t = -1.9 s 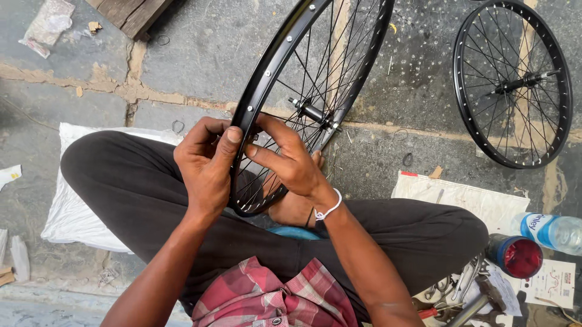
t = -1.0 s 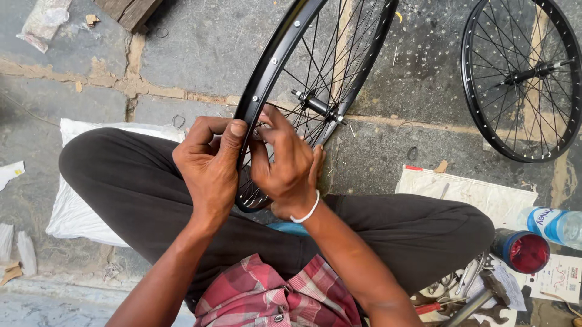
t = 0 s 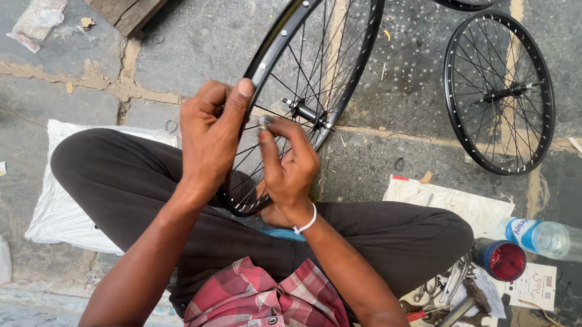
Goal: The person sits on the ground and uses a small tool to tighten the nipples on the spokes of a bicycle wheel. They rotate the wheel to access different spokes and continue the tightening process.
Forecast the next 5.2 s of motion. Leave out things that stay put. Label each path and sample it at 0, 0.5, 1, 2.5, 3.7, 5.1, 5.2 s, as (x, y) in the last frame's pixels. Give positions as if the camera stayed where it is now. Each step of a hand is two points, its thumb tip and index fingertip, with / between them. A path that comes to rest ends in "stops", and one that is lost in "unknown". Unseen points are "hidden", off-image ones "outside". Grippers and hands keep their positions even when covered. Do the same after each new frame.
small metal spoke key: (265, 122) (254, 137) (244, 135) (267, 125) (268, 111) (273, 115) (267, 123)
left hand: (244, 87)/(233, 119) (231, 120)/(231, 139) (228, 119)/(233, 129) (250, 116)/(253, 125) (242, 103)/(235, 132) (251, 110)/(254, 111) (249, 109)/(250, 122)
right hand: (267, 133)/(272, 125) (254, 151)/(238, 122) (246, 154)/(251, 136) (264, 132)/(270, 116) (272, 121)/(281, 104) (261, 129)/(269, 101) (256, 134)/(258, 103)

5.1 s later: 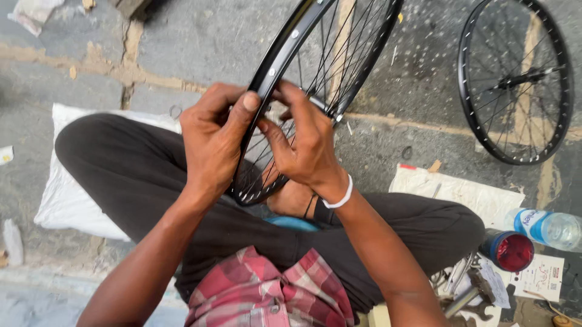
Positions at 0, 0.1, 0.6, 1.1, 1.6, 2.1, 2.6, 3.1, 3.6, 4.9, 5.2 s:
black spoked bicycle wheel: (316, 104) (312, 110) (302, 112) (310, 108) (319, 101) (325, 107) (326, 111) (320, 111) stops
small metal spoke key: (274, 109) (268, 117) (267, 103) (262, 137) (261, 134) (264, 140) (274, 127) (259, 141) (265, 149) (274, 126) (273, 138)
left hand: (252, 104)/(255, 105) (249, 103)/(251, 117) (246, 56)/(241, 88) (243, 130)/(243, 130) (243, 126)/(243, 132) (249, 129)/(250, 131) (254, 120)/(241, 144) (240, 136)/(237, 137) (250, 139)/(248, 128) (235, 95)/(235, 124) (246, 128)/(245, 145)
right hand: (262, 124)/(270, 95) (258, 129)/(259, 97) (271, 118)/(280, 107) (264, 157)/(255, 122) (253, 149)/(253, 118) (267, 135)/(275, 125) (270, 142)/(275, 117) (252, 155)/(240, 119) (260, 145)/(270, 137) (274, 143)/(284, 132) (277, 150)/(279, 123)

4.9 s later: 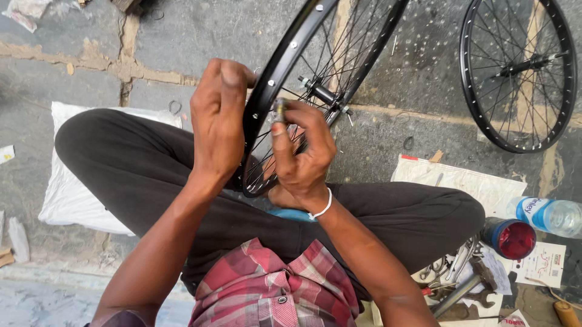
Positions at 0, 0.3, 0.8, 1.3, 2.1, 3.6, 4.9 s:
small metal spoke key: (279, 111) (278, 124) (256, 114) (258, 115) (255, 113) hidden (252, 118)
left hand: (239, 79)/(240, 110) (251, 113)/(249, 131) (239, 109)/(240, 126) (234, 109)/(234, 117) (236, 108)/(246, 109) (246, 103)/(246, 111) (234, 114)/(233, 112)
right hand: (279, 129)/(289, 117) (282, 136)/(284, 109) (256, 135)/(251, 107) (270, 121)/(265, 107) (253, 120)/(265, 111) (260, 114)/(267, 104) (255, 141)/(242, 103)

